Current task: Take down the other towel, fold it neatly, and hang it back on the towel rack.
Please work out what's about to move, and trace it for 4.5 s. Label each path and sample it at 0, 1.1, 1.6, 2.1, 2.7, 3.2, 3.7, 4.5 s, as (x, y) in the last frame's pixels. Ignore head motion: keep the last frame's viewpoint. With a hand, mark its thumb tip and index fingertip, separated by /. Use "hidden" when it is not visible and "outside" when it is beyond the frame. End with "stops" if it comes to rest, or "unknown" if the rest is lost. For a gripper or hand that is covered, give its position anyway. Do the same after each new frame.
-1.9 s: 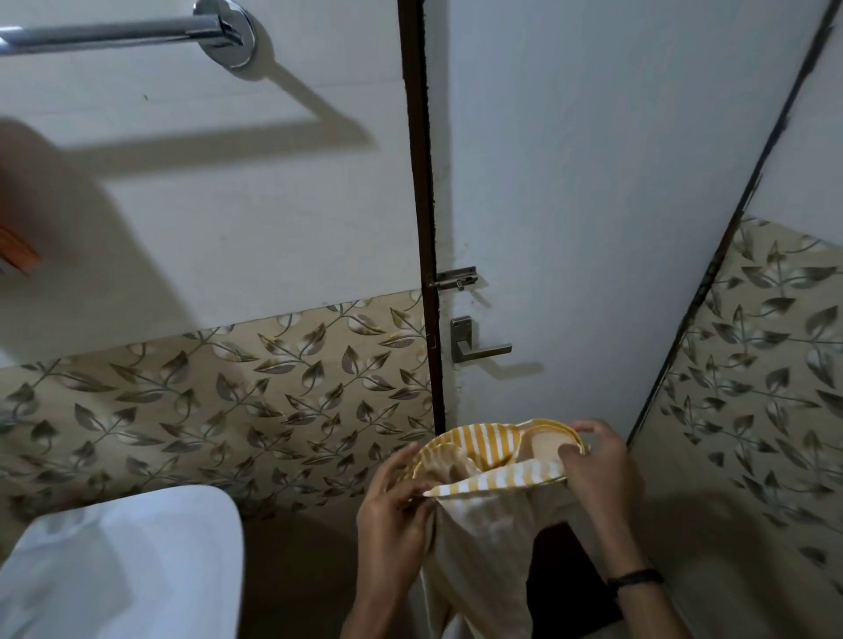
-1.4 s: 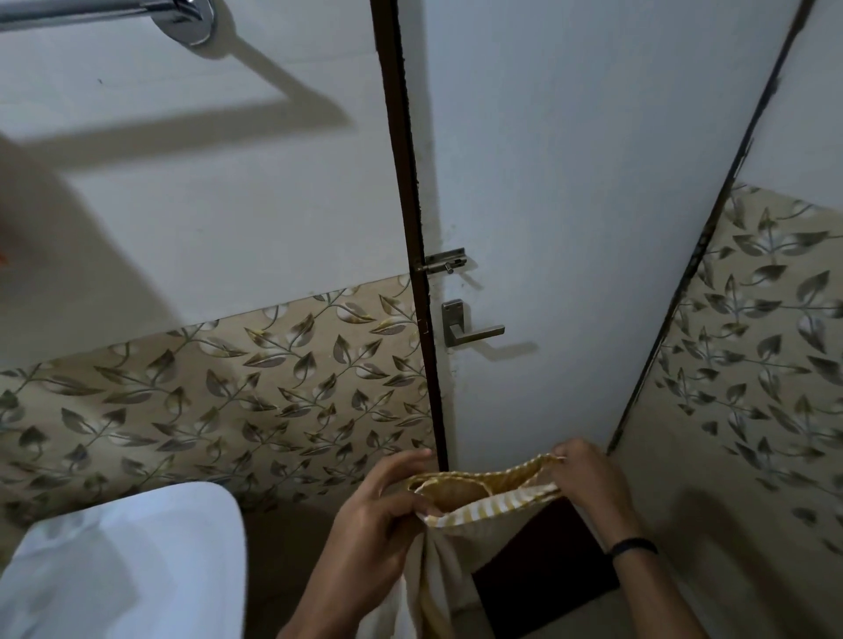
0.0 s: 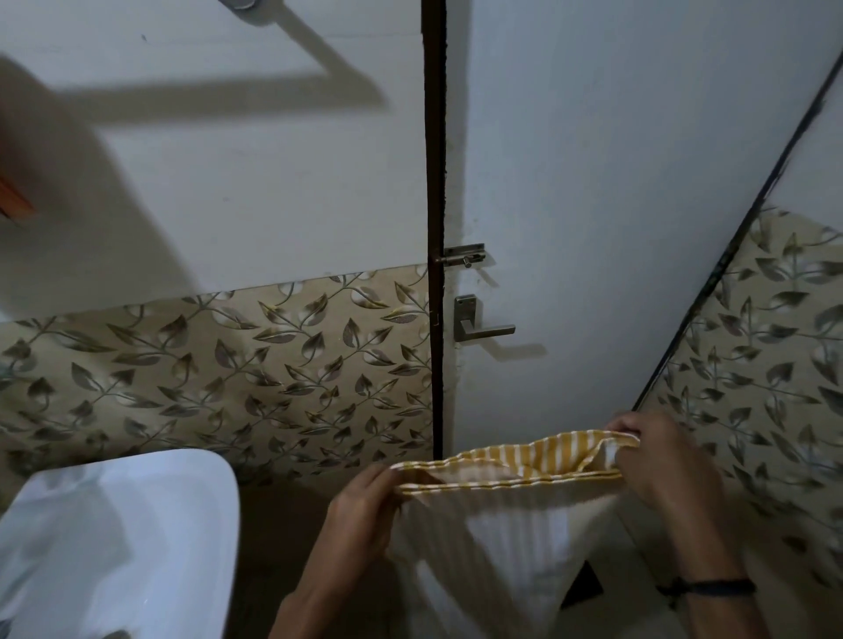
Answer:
yellow and white striped towel: (498, 534) (445, 545) (417, 551) (407, 534) (437, 526) (447, 503) (502, 477) (578, 486)
left hand: (406, 500)/(417, 478) (388, 490)/(392, 487) (394, 477)/(401, 474) (386, 454)/(396, 455) (382, 442)/(387, 435) (332, 467)/(341, 451) (365, 463)/(359, 468) (464, 526)/(452, 528)
right hand: (614, 452)/(605, 445) (496, 531)/(473, 460) (469, 533)/(451, 503) (447, 500)/(443, 477) (503, 486)/(480, 463) (581, 406)/(557, 398) (617, 371)/(594, 368) (701, 315)/(660, 301)

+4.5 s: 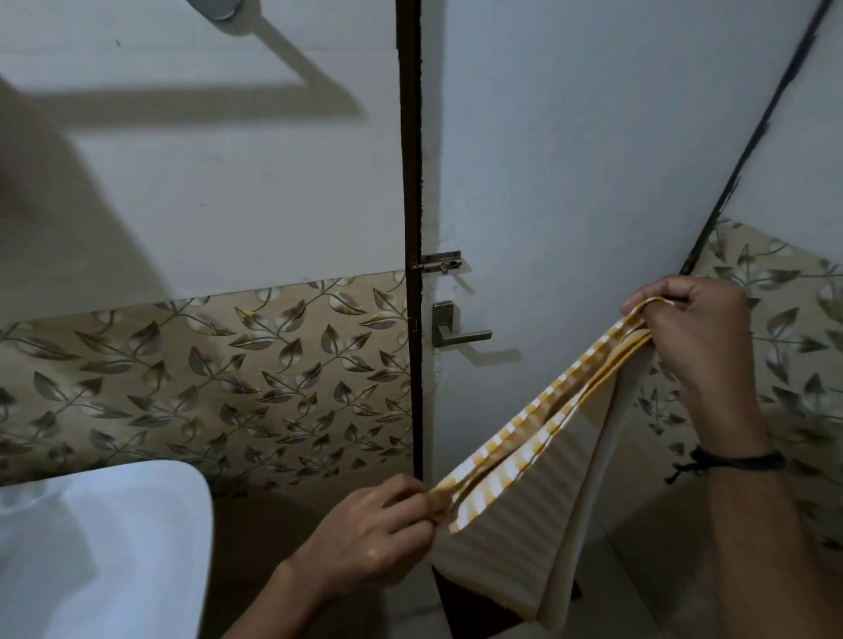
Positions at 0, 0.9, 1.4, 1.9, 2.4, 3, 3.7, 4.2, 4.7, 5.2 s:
yellow and white striped towel: (547, 481) (539, 465) (527, 470) (491, 489) (427, 502) (431, 465) (433, 451) (438, 460) (421, 514) (398, 496)
left hand: (439, 524)/(427, 527) (423, 509)/(421, 489) (415, 503)/(411, 494) (346, 463)/(361, 433) (319, 417)/(319, 407) (310, 350)/(294, 346) (318, 356)/(308, 327) (306, 346)/(295, 356) (406, 419)/(417, 422) (390, 401)/(410, 407)
right hand: (657, 316)/(620, 304) (644, 312)/(607, 299) (640, 314)/(607, 305) (618, 384)/(608, 378) (589, 417)/(575, 441) (585, 379)/(588, 382) (567, 340)/(571, 329) (543, 339)/(548, 335) (412, 413)/(420, 410) (409, 426)/(407, 391)

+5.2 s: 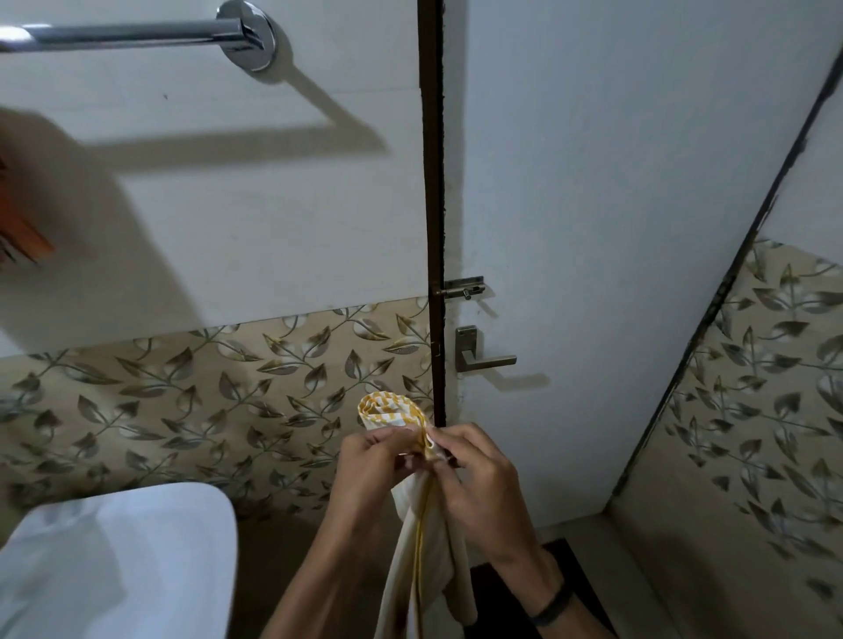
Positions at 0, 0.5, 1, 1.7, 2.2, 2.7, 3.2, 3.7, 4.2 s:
yellow and white striped towel: (421, 534) (434, 523) (457, 502) (405, 497) (432, 489) (441, 474) (431, 549) (416, 548) (471, 564)
left hand: (413, 433)/(433, 440) (434, 421)/(450, 445) (395, 414)/(390, 396) (380, 373)/(361, 373) (377, 376)/(374, 364) (392, 406)/(398, 405) (398, 485)/(402, 490) (338, 452)/(358, 460) (380, 518)/(432, 549)
right hand: (433, 459)/(430, 422) (446, 442)/(441, 414) (508, 384)/(503, 367) (482, 395)/(474, 375) (481, 367)/(464, 375) (488, 379)/(486, 397) (482, 446)/(466, 467) (475, 479)/(463, 482) (487, 445)/(471, 440)

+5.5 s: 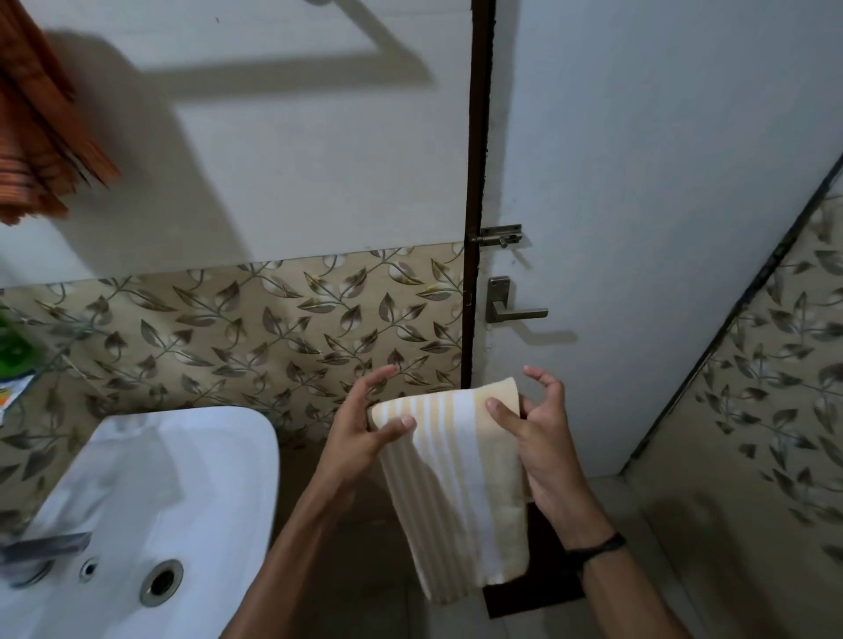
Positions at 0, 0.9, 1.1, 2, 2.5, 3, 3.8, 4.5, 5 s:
yellow and white striped towel: (458, 485) (427, 457) (422, 430) (407, 321) (371, 258) (335, 192) (209, 7) (214, 72) (215, 75)
left hand: (418, 421)/(399, 368) (381, 384)/(369, 355) (376, 387)/(355, 327) (319, 199)/(273, 172) (249, 112)/(254, 73) outside outside outside outside
right hand: (485, 403)/(519, 370) (482, 385)/(494, 365) (476, 385)/(486, 348) (470, 228)/(468, 169) (419, 154)/(408, 40) (367, 36)/outside outside outside outside

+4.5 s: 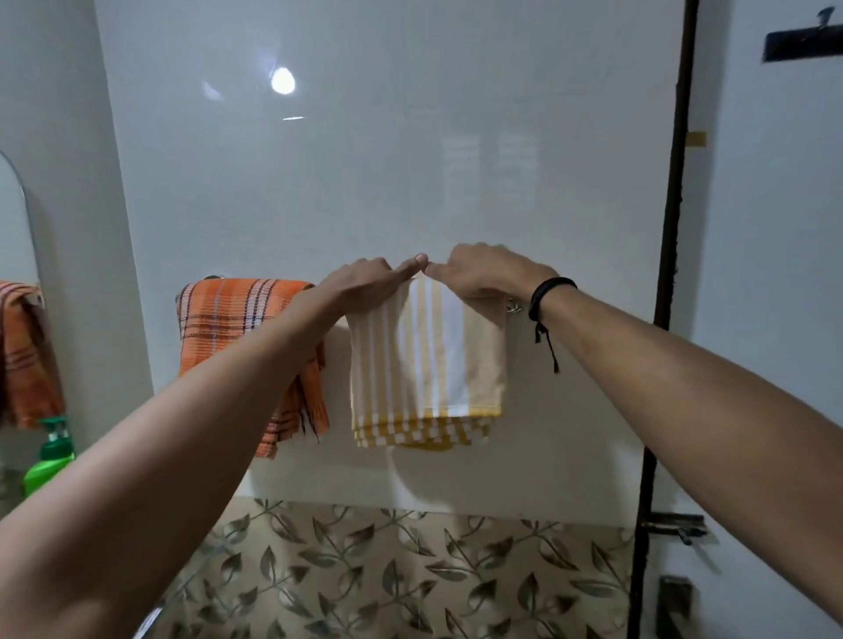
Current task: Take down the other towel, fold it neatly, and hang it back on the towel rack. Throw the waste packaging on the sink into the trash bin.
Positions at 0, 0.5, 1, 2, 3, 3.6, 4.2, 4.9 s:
left hand: (423, 260)/(391, 297) (408, 320)/(394, 279) (377, 338)/(373, 286) outside outside outside unknown
right hand: (429, 263)/(451, 290) (434, 277)/(449, 282) (459, 334)/(465, 313) outside/(252, 621) outside outside unknown

